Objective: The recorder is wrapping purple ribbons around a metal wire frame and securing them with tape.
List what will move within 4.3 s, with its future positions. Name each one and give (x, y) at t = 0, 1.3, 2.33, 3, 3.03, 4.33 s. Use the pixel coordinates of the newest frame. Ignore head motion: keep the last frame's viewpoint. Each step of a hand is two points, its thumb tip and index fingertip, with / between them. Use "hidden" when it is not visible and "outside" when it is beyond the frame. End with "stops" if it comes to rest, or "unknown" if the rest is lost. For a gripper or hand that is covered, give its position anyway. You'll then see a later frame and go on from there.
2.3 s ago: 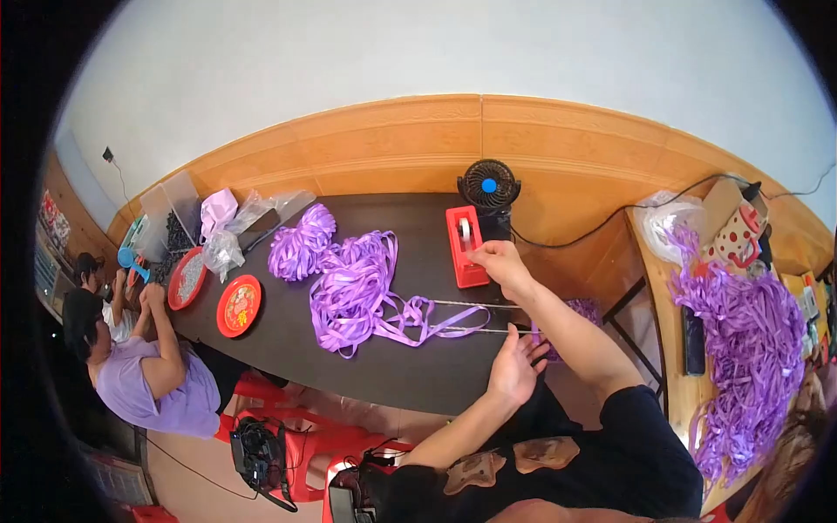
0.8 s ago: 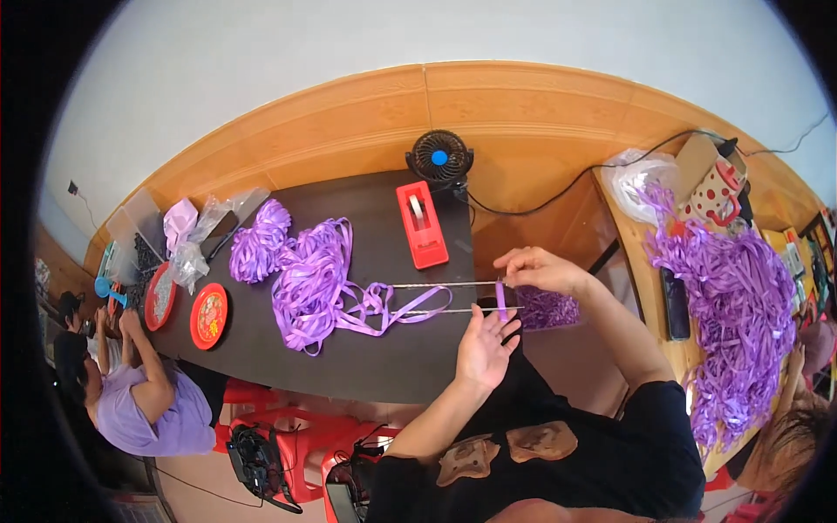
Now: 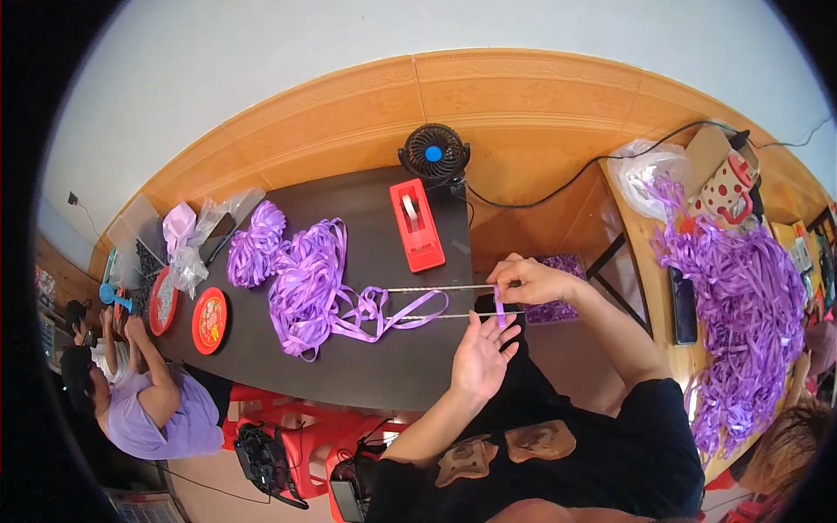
left hand: (469, 314)/(508, 314) (470, 317)/(506, 316) (474, 317)/(507, 316) (476, 316)/(509, 316) (475, 316)/(509, 315) (489, 321)/(512, 316)
right hand: (504, 303)/(508, 299) (513, 303)/(511, 302) (513, 298)/(505, 274) (499, 300)/(501, 268) (499, 300)/(500, 268) (500, 290)/(484, 276)

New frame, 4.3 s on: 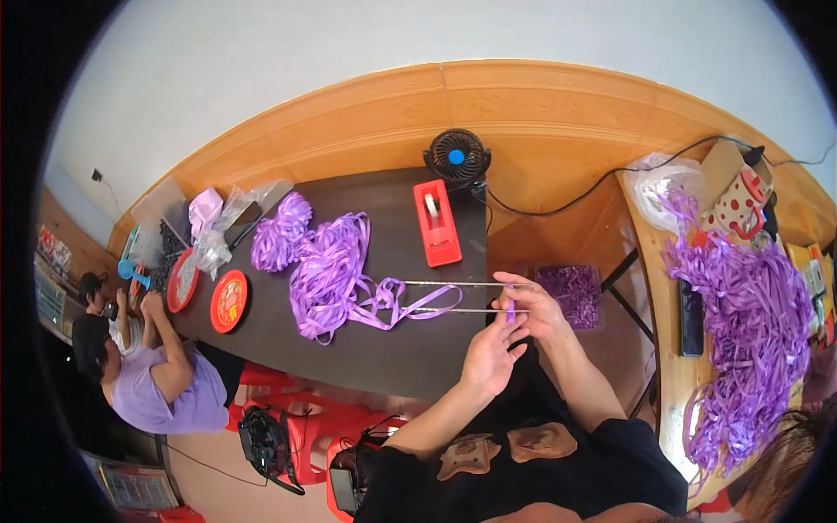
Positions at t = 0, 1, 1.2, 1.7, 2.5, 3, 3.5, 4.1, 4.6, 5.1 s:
purple satin ribbon: hidden (413, 336) (424, 352) (508, 337) (537, 358) (558, 356) (550, 358) (560, 368) (530, 349) (536, 346)
left hand: (497, 318)/(520, 316) (436, 369)/(436, 363) (427, 377)/(430, 369) (467, 390)/(473, 378) (501, 350)/(507, 335) (542, 366)/(550, 356) (541, 370)/(544, 369) (549, 438)/(559, 431) (514, 405)/(529, 383) (527, 345)/(533, 326)
right hand: (510, 291)/(496, 277) (463, 366)/(448, 346) (461, 361)/(456, 356) (530, 336)/(518, 344) (562, 369)/(562, 363) (564, 360)/(559, 354) (564, 361)/(555, 349) (563, 316)/(556, 310) (555, 322)/(552, 322) (561, 348)/(562, 338)

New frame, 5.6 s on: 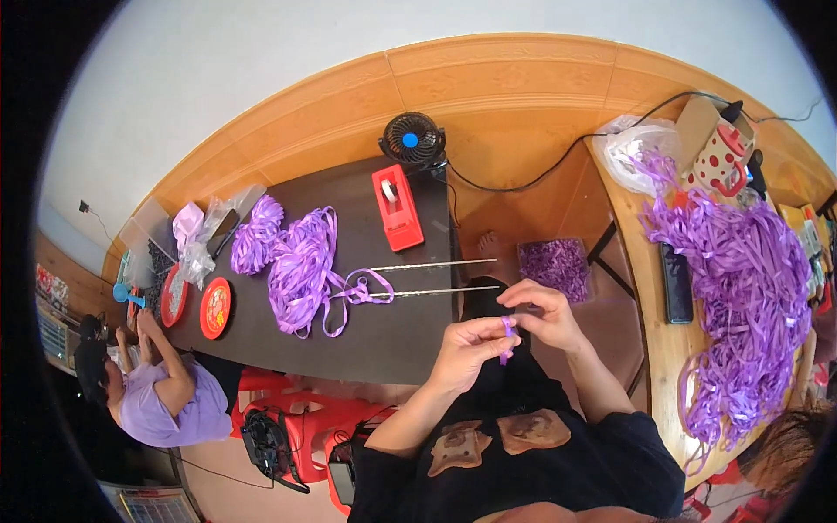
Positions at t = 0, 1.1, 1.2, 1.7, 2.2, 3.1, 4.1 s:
purple satin ribbon: (507, 333) (484, 266) (481, 267) (490, 298) (487, 326) (485, 330) (482, 320)
left hand: (508, 341)/(513, 321) (492, 292)/(493, 288) (485, 290)/(487, 287) (499, 329)/(502, 329) (498, 388)/(504, 385) (488, 369)/(483, 364) (487, 363)/(485, 366)
right hand: (516, 319)/(509, 310) (486, 250)/(482, 246) (482, 253)/(478, 249) (475, 287)/(476, 286) (485, 356)/(489, 354) (485, 414)/(490, 409) (497, 337)/(484, 327)

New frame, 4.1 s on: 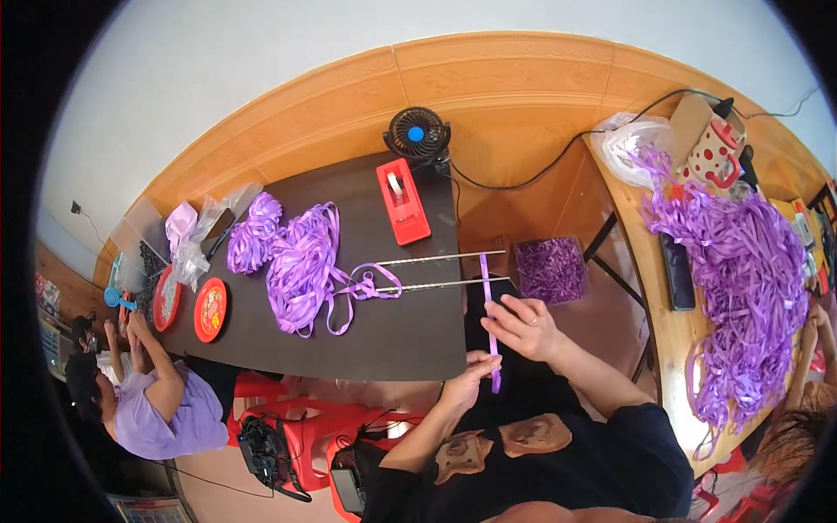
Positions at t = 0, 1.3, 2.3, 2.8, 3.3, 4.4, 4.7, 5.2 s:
purple satin ribbon: (490, 314) (482, 243) (488, 299) (490, 303) (491, 301) (489, 277) (485, 273) (485, 270)
left hand: (495, 358)/(493, 362) (491, 281)/(487, 268) (493, 336)/(502, 335) (492, 357)/(503, 361) (488, 364)/(506, 368) (485, 271)/(488, 263) (486, 294)/(494, 292) (480, 299)/(484, 286)
right hand: (506, 330)/(494, 320) (474, 229)/(473, 239) (492, 318)/(488, 324) (501, 326)/(497, 318) (495, 344)/(493, 335) (489, 278)/(481, 277) (495, 290)/(489, 283) (489, 291)/(484, 295)

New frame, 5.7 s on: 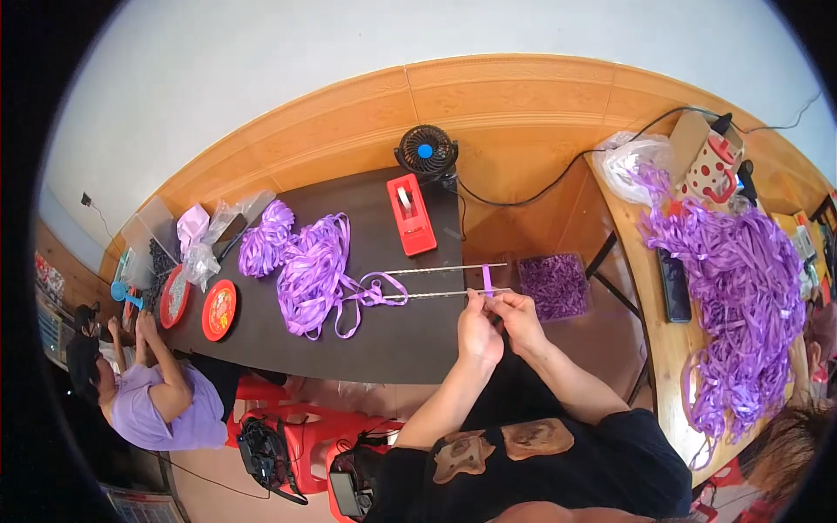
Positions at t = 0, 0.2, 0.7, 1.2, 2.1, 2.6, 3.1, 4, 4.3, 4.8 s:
right hand: (491, 300)/(485, 307) (491, 300)/(484, 306) (504, 255)/(501, 253) (416, 223)/(419, 228) (444, 246)/(447, 245) (498, 281)/(499, 282) (495, 284)/(495, 282) (496, 284)/(500, 282) (491, 288)/(499, 286) (483, 280)/(499, 275)

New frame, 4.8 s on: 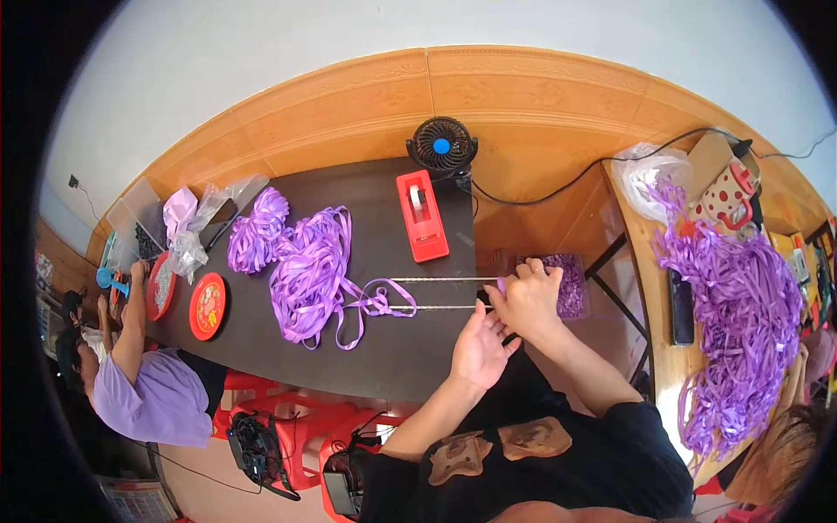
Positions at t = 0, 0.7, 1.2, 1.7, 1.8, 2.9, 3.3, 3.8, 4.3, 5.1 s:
purple satin ribbon: (502, 286) (502, 302) (502, 302) (502, 301) (502, 301) (504, 308) (505, 308) (504, 304) stops
left hand: (476, 304)/(511, 307) (474, 305)/(512, 309) (474, 307)/(512, 310) (475, 306)/(513, 308) (476, 306)/(513, 307) (478, 304)/(512, 308) (480, 303)/(513, 306) (500, 319)/(512, 308) stops
right hand: (495, 292)/(512, 287) (513, 294)/(512, 296) (495, 297)/(488, 300) (514, 290)/(510, 264) (509, 290)/(509, 261) (495, 292)/(492, 291) (493, 295)/(496, 294) (497, 296)/(499, 296) (512, 300)/(502, 292) (506, 287)/(489, 268)

